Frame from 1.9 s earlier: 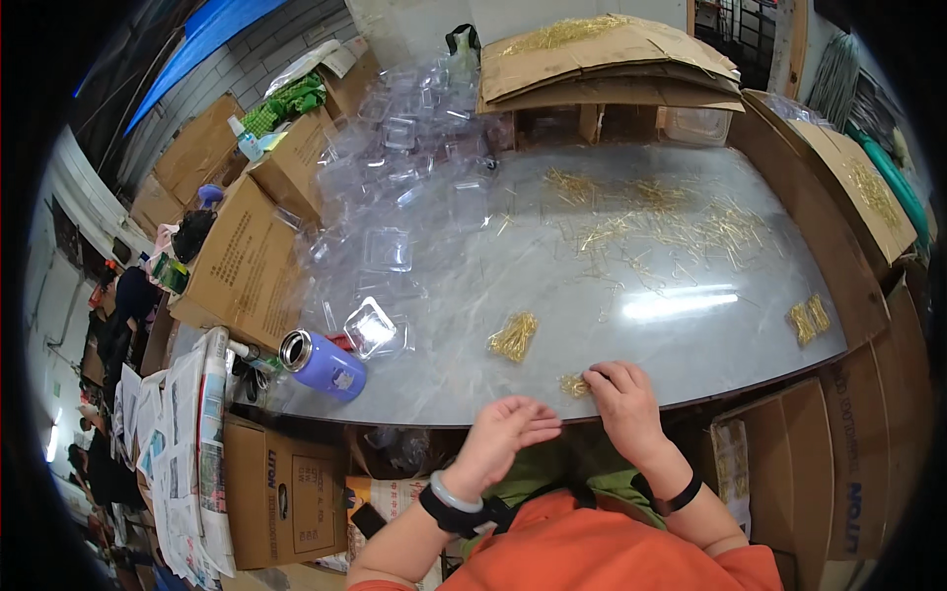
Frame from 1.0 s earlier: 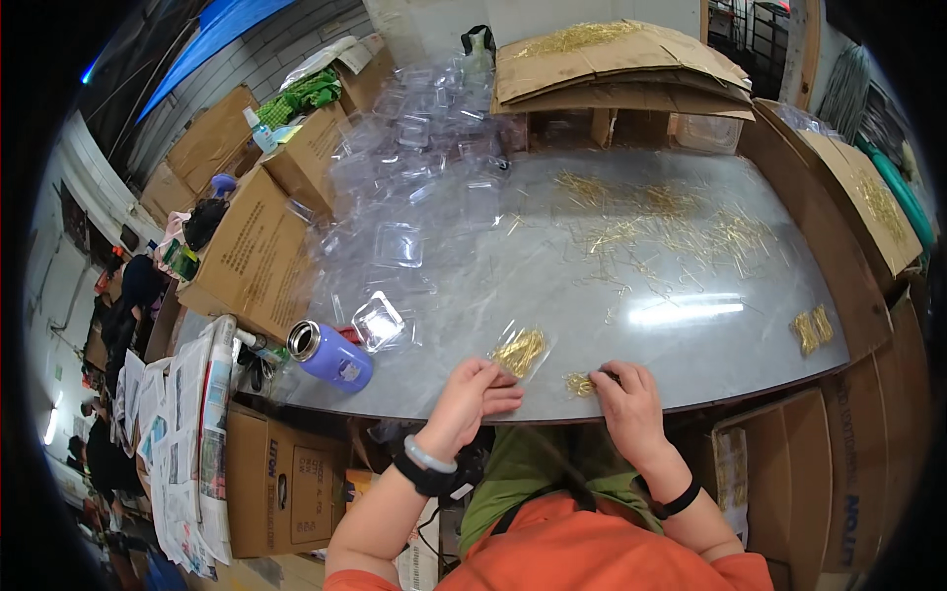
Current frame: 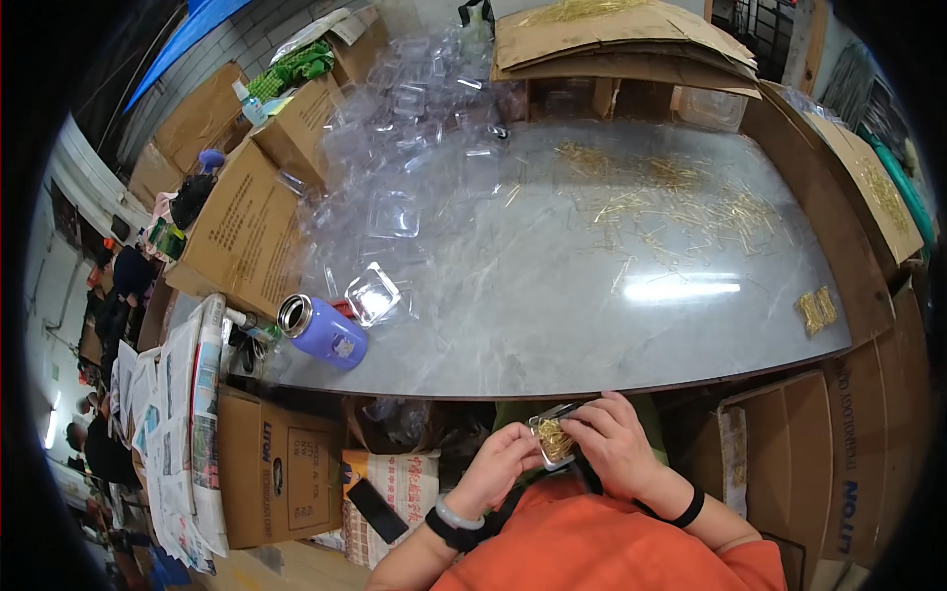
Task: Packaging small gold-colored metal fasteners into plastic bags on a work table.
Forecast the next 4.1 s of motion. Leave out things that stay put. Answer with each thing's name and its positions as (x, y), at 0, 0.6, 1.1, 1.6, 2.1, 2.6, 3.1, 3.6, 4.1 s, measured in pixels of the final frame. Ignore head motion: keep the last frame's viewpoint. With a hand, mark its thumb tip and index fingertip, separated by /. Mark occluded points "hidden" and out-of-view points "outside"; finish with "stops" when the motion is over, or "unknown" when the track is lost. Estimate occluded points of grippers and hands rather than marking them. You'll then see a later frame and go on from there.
clear plastic box of gold fasteners: (556, 437) (563, 359) (568, 363) (586, 359) (582, 362) (582, 358) (597, 348) (590, 360) (594, 363)
left hand: (531, 435)/(536, 438) (548, 364)/(540, 334) (556, 382)/(543, 339) (568, 384)/(551, 342) (586, 385)/(549, 331) (590, 397)/(555, 333) (586, 373)/(577, 335) (579, 373)/(573, 331) (583, 396)/(557, 326)
right hand: (583, 438)/(568, 421) (583, 364)/(580, 343) (585, 365)/(581, 338) (602, 376)/(614, 331) (566, 381)/(596, 324) (571, 379)/(591, 323) (612, 354)/(623, 318) (578, 396)/(589, 339) (577, 384)/(594, 337)

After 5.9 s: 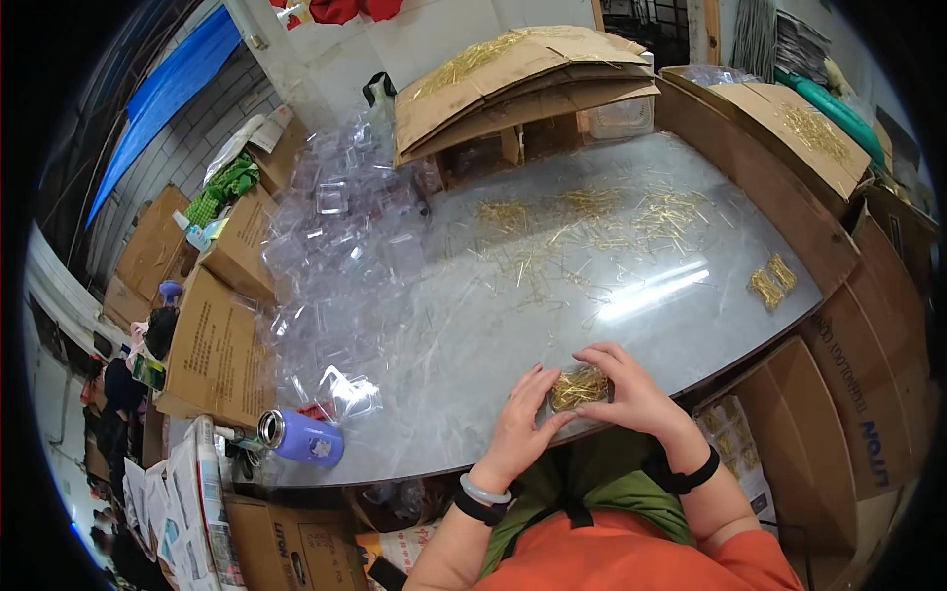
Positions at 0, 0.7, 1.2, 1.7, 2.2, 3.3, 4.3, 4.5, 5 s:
clear plastic box of gold fasteners: (579, 389) (577, 393) (579, 393) (584, 388) (578, 381) (567, 391) (589, 367) (584, 375) (516, 442)
left hand: (569, 417)/(557, 371) (577, 414)/(568, 368) (575, 416)/(571, 375) (569, 409)/(567, 370) (564, 401)/(563, 358) (562, 412)/(553, 364) (540, 397)/(533, 364) (549, 404)/(534, 368) (514, 448)/(532, 419)
right hand: (575, 409)/(579, 361) (594, 407)/(585, 370) (585, 406)/(588, 361) (605, 385)/(611, 370) (590, 364)/(588, 352) (569, 415)/(578, 374) (583, 384)/(590, 351) (574, 399)/(586, 362) (546, 499)/(543, 449)

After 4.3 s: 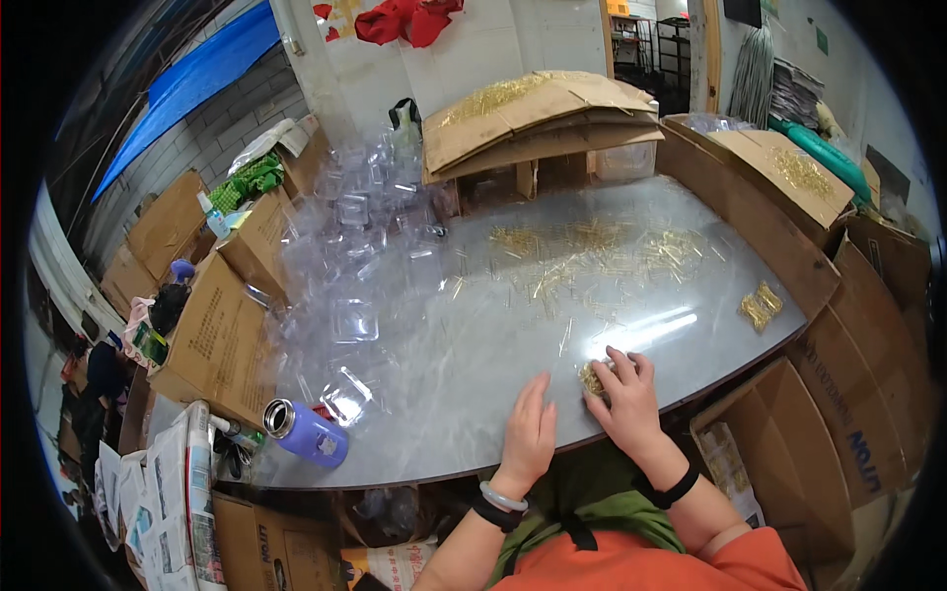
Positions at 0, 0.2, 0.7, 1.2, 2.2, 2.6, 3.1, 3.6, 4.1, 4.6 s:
clear plastic box of gold fasteners: (595, 380) (593, 383) (528, 445) (574, 494) (578, 510) (577, 506) (571, 498) stops
left hand: (550, 405)/(543, 376) (558, 412)/(543, 380) (526, 451)/(541, 427) (534, 468)/(596, 473) (546, 475)/(596, 475) (543, 474)/(592, 474) (541, 477)/(583, 470) (537, 477)/(582, 468) stops
right hand: (589, 396)/(597, 365) (582, 406)/(595, 371) (557, 502)/(557, 449) (591, 485)/(586, 448) (560, 498)/(567, 489) (566, 505)/(569, 497) (565, 503)/(565, 495) (562, 498)/(564, 492) (570, 477)/(574, 473) (569, 500)/(554, 473)

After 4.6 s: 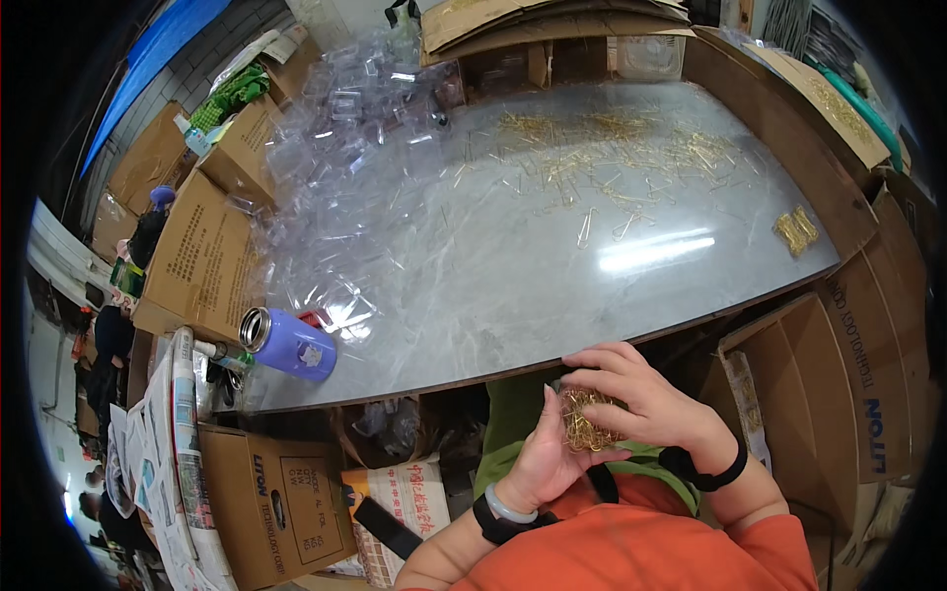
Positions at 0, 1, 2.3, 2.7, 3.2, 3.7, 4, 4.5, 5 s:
clear plastic box of gold fasteners: (589, 420) (583, 420) (556, 321) (558, 316) (560, 319) (560, 322) stops
left hand: (545, 385)/(607, 382) (540, 394)/(576, 376) (564, 355)/(535, 296) (565, 351)/(539, 294) (571, 350)/(540, 298) (574, 354)/(543, 294) (570, 349)/(553, 301) (570, 353)/(551, 315) (571, 346)/(543, 306)
right hand: (587, 420)/(570, 386) (572, 461)/(578, 381) (578, 356)/(585, 293) (577, 340)/(582, 322) (588, 328)/(592, 316) (592, 330)/(591, 302) (589, 335)/(595, 299) (574, 331)/(576, 291) (578, 332)/(563, 295)

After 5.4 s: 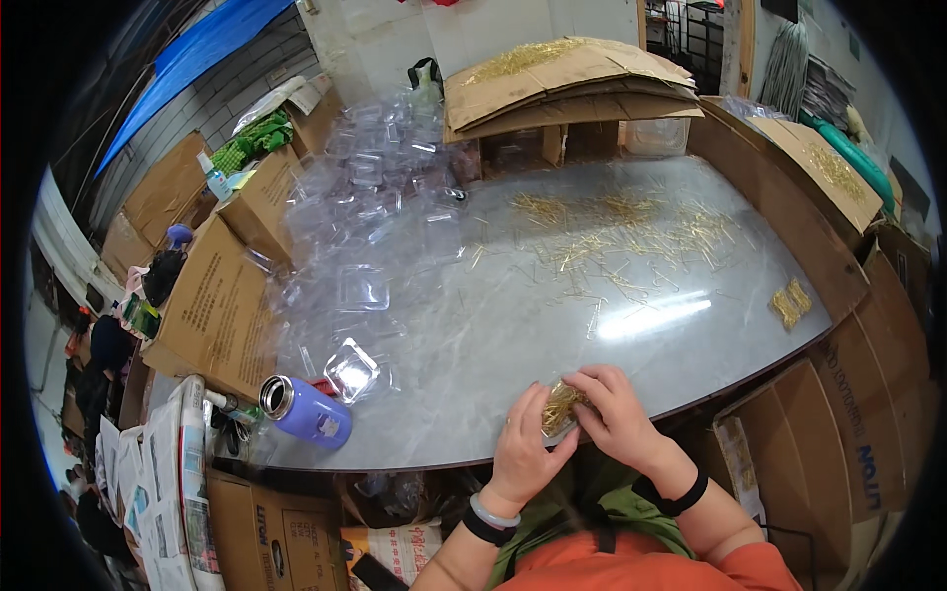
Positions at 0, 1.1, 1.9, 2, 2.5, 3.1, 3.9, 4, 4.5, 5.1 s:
clear plastic box of gold fasteners: (561, 408) (566, 402) (574, 398) (575, 398) (588, 389) stops
left hand: (571, 430)/(544, 386) (535, 420)/(525, 378) (561, 426)/(545, 380) (572, 429)/(548, 379) (585, 411)/(563, 365) (574, 414)/(566, 366) (582, 423)/(573, 371) (582, 423)/(574, 372) (584, 423)/(574, 373) (590, 417)/(570, 373)
right hand: (578, 411)/(569, 376) (564, 420)/(567, 374) (572, 421)/(580, 371) (572, 421)/(581, 370) (603, 405)/(611, 348) (611, 394)/(616, 384) (606, 398)/(613, 390) (605, 396)/(609, 389) (623, 394)/(629, 383) (628, 405)/(625, 397)

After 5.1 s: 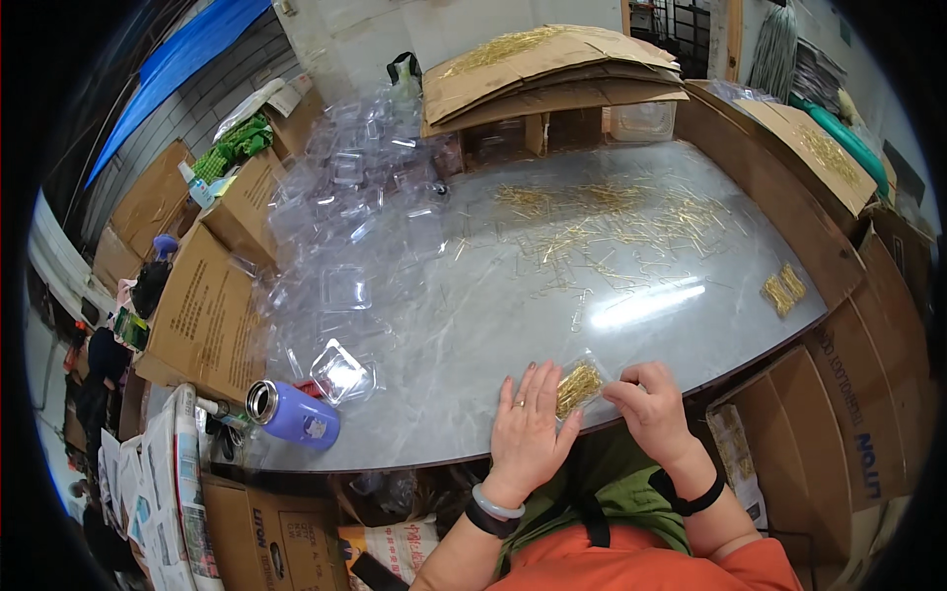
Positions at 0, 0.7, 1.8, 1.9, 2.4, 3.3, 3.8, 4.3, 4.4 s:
clear plastic box of gold fasteners: (577, 386) (577, 392) (572, 405) (572, 406) (567, 405) (593, 376) (585, 376) (600, 376) (600, 380)
left hand: (578, 411)/(556, 366) (582, 418)/(557, 369) (580, 429)/(556, 370) (576, 428)/(552, 366) (559, 446)/(537, 363) (578, 435)/(537, 363) (584, 405)/(552, 351) (591, 401)/(576, 353) (592, 403)/(579, 354)
right hand: (616, 397)/(612, 390) (612, 391)/(608, 385) (587, 428)/(589, 382) (575, 440)/(577, 388) (548, 452)/(566, 379) (574, 400)/(594, 354) (589, 405)/(605, 348) (629, 368)/(631, 362) (635, 367)/(636, 362)

